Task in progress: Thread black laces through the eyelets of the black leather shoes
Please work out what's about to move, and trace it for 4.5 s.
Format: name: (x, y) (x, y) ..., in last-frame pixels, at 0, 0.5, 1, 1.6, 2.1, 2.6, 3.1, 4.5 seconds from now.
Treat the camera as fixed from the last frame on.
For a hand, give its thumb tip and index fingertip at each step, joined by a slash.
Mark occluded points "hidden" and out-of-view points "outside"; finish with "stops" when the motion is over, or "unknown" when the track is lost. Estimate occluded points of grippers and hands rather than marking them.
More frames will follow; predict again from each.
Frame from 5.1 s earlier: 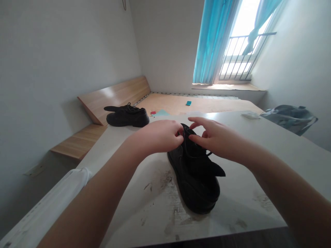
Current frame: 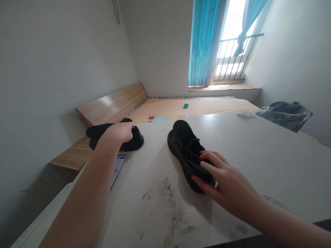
black leather shoe: (189, 164) (205, 183) (201, 184) (193, 179) (192, 178) (192, 179) (191, 182) (190, 186)
black insole: (185, 136) (195, 144) (188, 144) (182, 147) (182, 148) (182, 149) (182, 149) (177, 148)
black shoelace: (192, 147) (203, 162) (192, 156) (208, 160) (200, 144) (217, 151) (213, 160) (213, 169)
left hand: (130, 136)/(134, 130) (189, 153)/(192, 150) (181, 152)/(179, 161) (174, 152)/(171, 164) (173, 153)/(171, 164) (174, 155)/(171, 165) (174, 156)/(172, 164) (171, 142)/(170, 144)
right hand: (196, 175)/(200, 175) (217, 171)/(211, 156) (186, 147)/(186, 153) (193, 153)/(196, 151) (197, 145)/(193, 158) (200, 129)/(209, 138) (207, 152)/(195, 146) (194, 135)/(187, 148)

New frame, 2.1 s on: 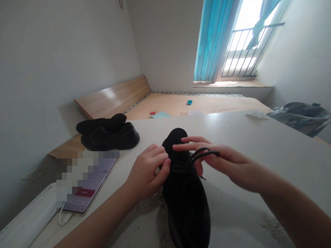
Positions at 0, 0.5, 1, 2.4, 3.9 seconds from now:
black shoelace: (202, 154) (222, 161) (215, 170) (215, 186) (215, 186)
left hand: (168, 159)/(164, 172) (169, 162)/(164, 173) (168, 163)/(165, 173) (165, 146)/(165, 147) (141, 144)/(143, 148)
right hand: (197, 156)/(191, 170) (203, 131)/(212, 144) (209, 159)/(195, 150) (194, 140)/(185, 154) unknown

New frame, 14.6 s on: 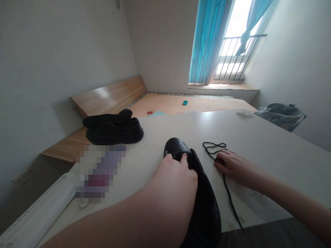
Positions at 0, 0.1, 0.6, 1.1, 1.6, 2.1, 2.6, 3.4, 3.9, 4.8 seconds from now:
black shoelace: (220, 164) (216, 164) (199, 138) (170, 94) (172, 116) (185, 133) (185, 134) stops
left hand: (183, 197)/(192, 178) (180, 183)/(190, 174) (183, 126)/(183, 134) (124, 74)/(128, 64) (125, 77)/(131, 64) (192, 152)/(189, 154) (195, 154)/(189, 157) (197, 154)/(190, 159) (195, 158)/(193, 160) (195, 157)/(189, 160)
right hand: (213, 162)/(217, 164) (208, 156)/(211, 160) (193, 118)/(198, 127) (226, 113)/(233, 116) (223, 114)/(220, 117) (199, 124)/(197, 127) (199, 146)/(202, 151) (195, 151)/(202, 156) stops

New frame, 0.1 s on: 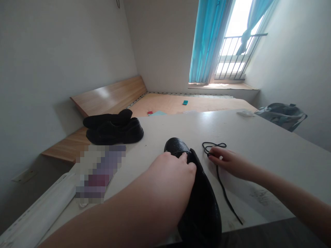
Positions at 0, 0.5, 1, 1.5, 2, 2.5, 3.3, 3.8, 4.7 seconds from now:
black shoelace: (216, 164) (199, 138) (170, 94) (172, 116) (185, 133) (185, 134) stops
left hand: (180, 183)/(191, 174) (183, 126)/(183, 134) (124, 74)/(127, 64) (125, 77)/(131, 64) (192, 152)/(189, 154) (195, 154)/(189, 157) (197, 154)/(190, 159) (196, 158)/(193, 160) (195, 157)/(189, 160)
right hand: (208, 156)/(211, 160) (193, 118)/(198, 127) (227, 113)/(233, 116) (223, 114)/(220, 117) (199, 124)/(198, 127) (199, 146)/(202, 151) (195, 151)/(202, 156) stops

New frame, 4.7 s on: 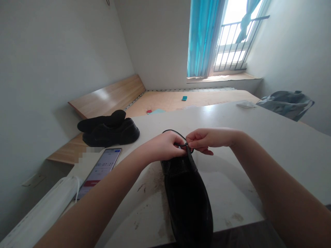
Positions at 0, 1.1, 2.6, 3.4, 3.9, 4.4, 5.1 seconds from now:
black shoelace: (177, 133) (176, 133) (175, 132) (181, 148) (170, 126) (168, 134) (148, 163)
left hand: (188, 155)/(183, 158) (191, 156)/(179, 157) (188, 154)/(182, 157) (172, 96)/(165, 117) (165, 117)/(158, 122) (165, 141)/(159, 150) (154, 158)/(152, 163)
right hand: (187, 147)/(195, 150) (192, 152)/(193, 148) (189, 154)/(193, 151) (196, 109)/(199, 121) (171, 135)/(177, 141) (164, 143)/(173, 148) (170, 160)/(164, 153)

